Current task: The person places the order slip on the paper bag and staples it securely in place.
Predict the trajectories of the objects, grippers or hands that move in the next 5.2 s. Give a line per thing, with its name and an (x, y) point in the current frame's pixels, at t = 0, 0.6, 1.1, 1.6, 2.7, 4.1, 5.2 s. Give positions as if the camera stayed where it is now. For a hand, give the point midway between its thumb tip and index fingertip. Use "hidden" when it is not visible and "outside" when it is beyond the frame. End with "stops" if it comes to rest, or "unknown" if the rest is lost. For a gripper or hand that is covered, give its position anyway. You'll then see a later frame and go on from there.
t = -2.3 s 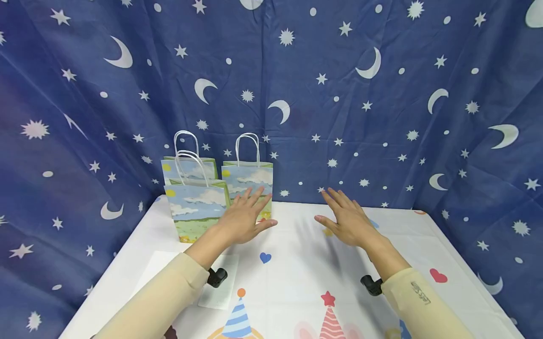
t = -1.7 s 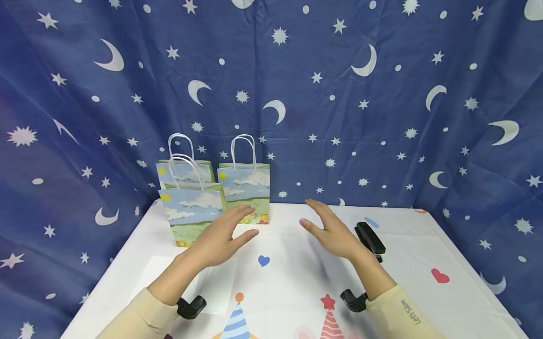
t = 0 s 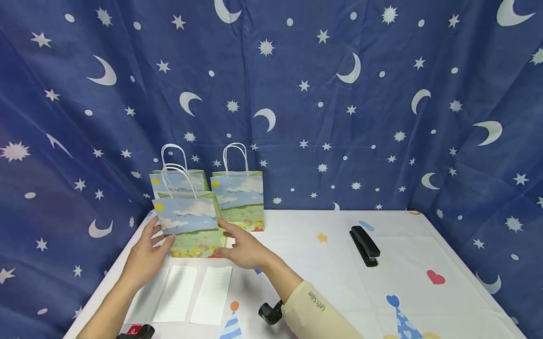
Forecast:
landscape-print paper gift bag: (190, 224) (204, 218) (228, 218) (255, 220) (285, 233) stops
left hand: (165, 225) (176, 220) (199, 216) (228, 220) (257, 230) (256, 216) (254, 221)
right hand: (213, 233) (231, 225) (257, 223) (282, 221) (312, 228) (309, 214) (307, 223)

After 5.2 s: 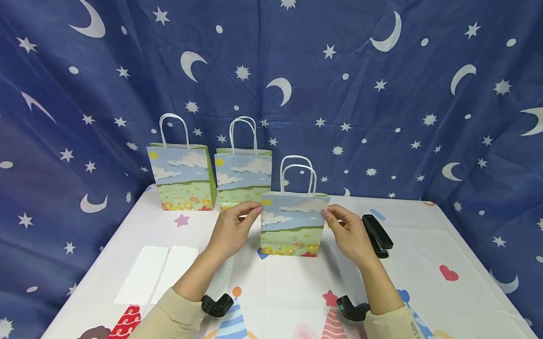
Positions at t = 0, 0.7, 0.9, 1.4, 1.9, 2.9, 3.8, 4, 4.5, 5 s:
white lined order slip: (218, 277) (218, 277) (218, 277) (218, 277) (215, 282) (262, 242) (281, 219) (288, 219) (298, 220) (299, 219)
left hand: (262, 208) (246, 228) (229, 251) (218, 267) (218, 266) (250, 234) (275, 199) (283, 198) (290, 203) (290, 204)

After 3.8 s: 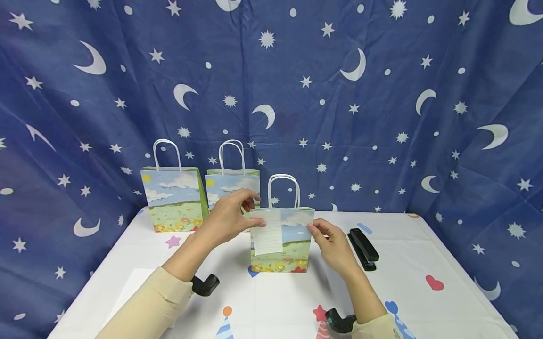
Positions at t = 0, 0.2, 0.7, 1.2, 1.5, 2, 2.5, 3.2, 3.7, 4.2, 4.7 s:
white lined order slip: (267, 232) (274, 231) (283, 232) (285, 231) (285, 232) (282, 230) (280, 229) stops
black stapler: (363, 248) (363, 248) (363, 248) (363, 248) (363, 248) (363, 248) (363, 248) (363, 248) (359, 247) (353, 240) (352, 206)
left hand: (262, 213) (270, 213) (276, 217) (276, 217) (268, 228) (262, 232) (260, 231) stops
right hand: (306, 227) (306, 227) (301, 230) (299, 233) (299, 233) (298, 233) (312, 224) (368, 238) (362, 244) (356, 237) (350, 210)

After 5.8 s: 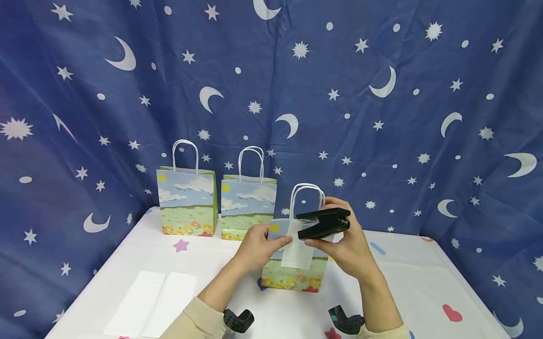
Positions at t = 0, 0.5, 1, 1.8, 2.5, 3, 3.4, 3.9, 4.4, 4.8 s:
black stapler: (324, 223) (326, 219) (319, 219) (320, 219) (315, 219) (314, 220) (312, 217) stops
left hand: (281, 243) (291, 245) (293, 246) (295, 244) (304, 235) stops
right hand: (314, 223) (319, 215) (310, 227) (309, 229) (304, 230) (303, 233) (301, 232) stops

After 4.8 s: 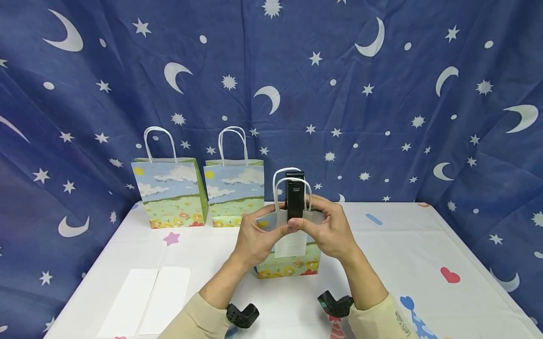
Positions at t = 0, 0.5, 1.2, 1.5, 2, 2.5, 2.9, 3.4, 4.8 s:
black stapler: (295, 200) (296, 203) (292, 208) (292, 211) (296, 200) (316, 187) (346, 175) (362, 185) (348, 215)
left hand: (293, 217) (293, 217) (289, 217) (284, 212) (285, 214) (285, 221) (284, 220) (284, 220) (281, 228)
right hand: (289, 213) (290, 215) (292, 218) (294, 221) (307, 201) (335, 186) (357, 172) (371, 177) (354, 214)

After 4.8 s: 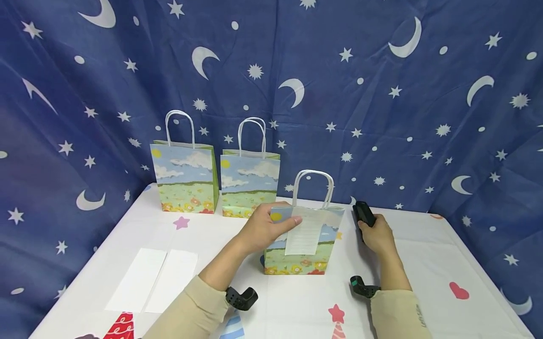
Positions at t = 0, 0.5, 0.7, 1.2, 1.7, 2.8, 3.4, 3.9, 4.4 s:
landscape-print paper gift bag: (301, 241) (301, 240) (301, 240) (301, 241) (301, 243) (310, 224) (317, 211) (314, 203) (312, 198)
white lined order slip: (305, 232) (305, 231) (304, 232) (304, 232) (305, 233) (313, 214) (319, 201) (315, 193) (314, 189)
black stapler: (365, 218) (363, 221) (365, 222) (366, 223) (383, 233) stops
left hand: (295, 225) (298, 223) (296, 224) (298, 220) (286, 225) (280, 207) (286, 202) (288, 203) (291, 209)
right hand: (367, 218) (366, 221) (367, 222) (367, 220) (355, 198) (339, 207) (344, 197) (342, 191) (338, 193)

